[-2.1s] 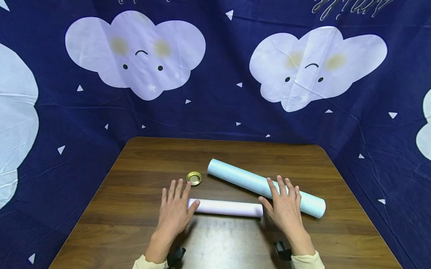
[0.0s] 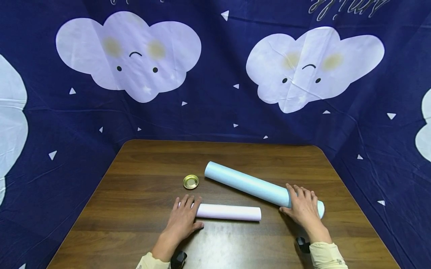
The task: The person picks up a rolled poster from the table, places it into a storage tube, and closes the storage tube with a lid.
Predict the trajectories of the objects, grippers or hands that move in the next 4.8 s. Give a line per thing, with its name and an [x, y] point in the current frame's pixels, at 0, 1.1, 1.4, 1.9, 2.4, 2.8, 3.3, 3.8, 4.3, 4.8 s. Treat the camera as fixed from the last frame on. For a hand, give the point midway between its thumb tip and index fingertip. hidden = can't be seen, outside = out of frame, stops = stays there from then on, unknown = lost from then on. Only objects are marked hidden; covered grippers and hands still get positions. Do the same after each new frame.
rolled white poster: [220, 212] [220, 211] [219, 211] [219, 211] [219, 210] [219, 210] [215, 209] [209, 208] [202, 205] [196, 201]
light blue storage tube: [263, 189] [262, 189] [262, 189] [263, 189] [263, 189] [263, 189] [264, 188] [267, 187] [273, 184] [280, 184]
left hand: [202, 212] [201, 212] [201, 211] [200, 211] [199, 211] [197, 211] [193, 211] [187, 210] [182, 207] [174, 203]
right hand: [285, 197] [285, 198] [285, 198] [286, 198] [286, 199] [286, 198] [288, 197] [292, 196] [298, 192] [306, 191]

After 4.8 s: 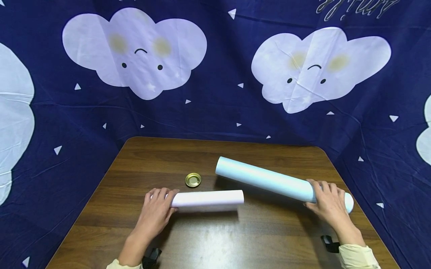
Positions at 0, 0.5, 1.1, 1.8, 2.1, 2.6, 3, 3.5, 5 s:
rolled white poster: [199, 199] [193, 196] [187, 193] [177, 187] [173, 186] [170, 183] [172, 181] [175, 181] [190, 180]
light blue storage tube: [283, 184] [287, 182] [289, 180] [295, 179] [297, 180] [294, 182] [293, 184] [291, 185] [278, 183]
left hand: [177, 201] [170, 199] [164, 196] [154, 192] [150, 191] [148, 187] [149, 185] [152, 184] [168, 181]
right hand: [308, 192] [313, 191] [315, 188] [322, 187] [323, 187] [322, 188] [321, 189] [318, 189] [306, 186]

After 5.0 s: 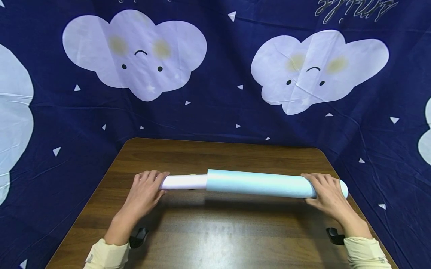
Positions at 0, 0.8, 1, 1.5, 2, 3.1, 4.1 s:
light blue storage tube: [277, 185] [272, 185] [271, 185] [268, 185] [266, 185] [265, 185] [268, 185]
left hand: [168, 183] [177, 182] [180, 182] [187, 182] [193, 183] [195, 186] [179, 183]
right hand: [306, 188] [300, 187] stops

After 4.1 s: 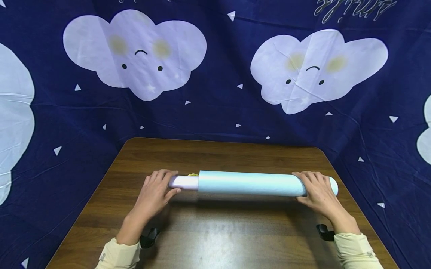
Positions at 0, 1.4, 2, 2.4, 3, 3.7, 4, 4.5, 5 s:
left hand: [179, 182] [171, 185] [175, 186] [178, 186] [189, 186] [197, 186] [197, 186] [198, 186] [195, 183]

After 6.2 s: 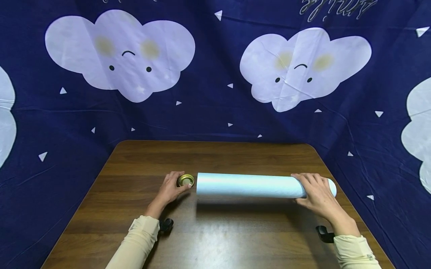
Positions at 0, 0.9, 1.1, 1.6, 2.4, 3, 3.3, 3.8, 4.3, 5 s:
round gold metal lid: [186, 181] [186, 180] [186, 180] [186, 180] [185, 182] [180, 182] [176, 182] [173, 181] [173, 180] [181, 178]
left hand: [187, 180] [188, 181] [189, 181] [189, 181] [188, 183] [183, 184] [181, 182] [178, 181] [178, 181] [185, 181]

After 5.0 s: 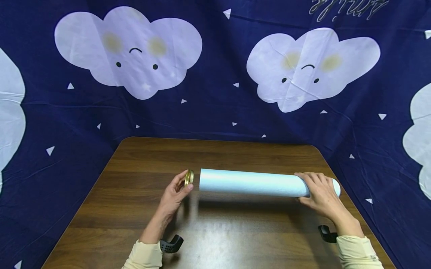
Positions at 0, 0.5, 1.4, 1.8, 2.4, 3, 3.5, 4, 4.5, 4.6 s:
round gold metal lid: [189, 178] [195, 179] [197, 180] [198, 181] [200, 183] stops
left hand: [191, 178] [196, 180] [200, 181] [201, 183] [203, 187] [199, 186] stops

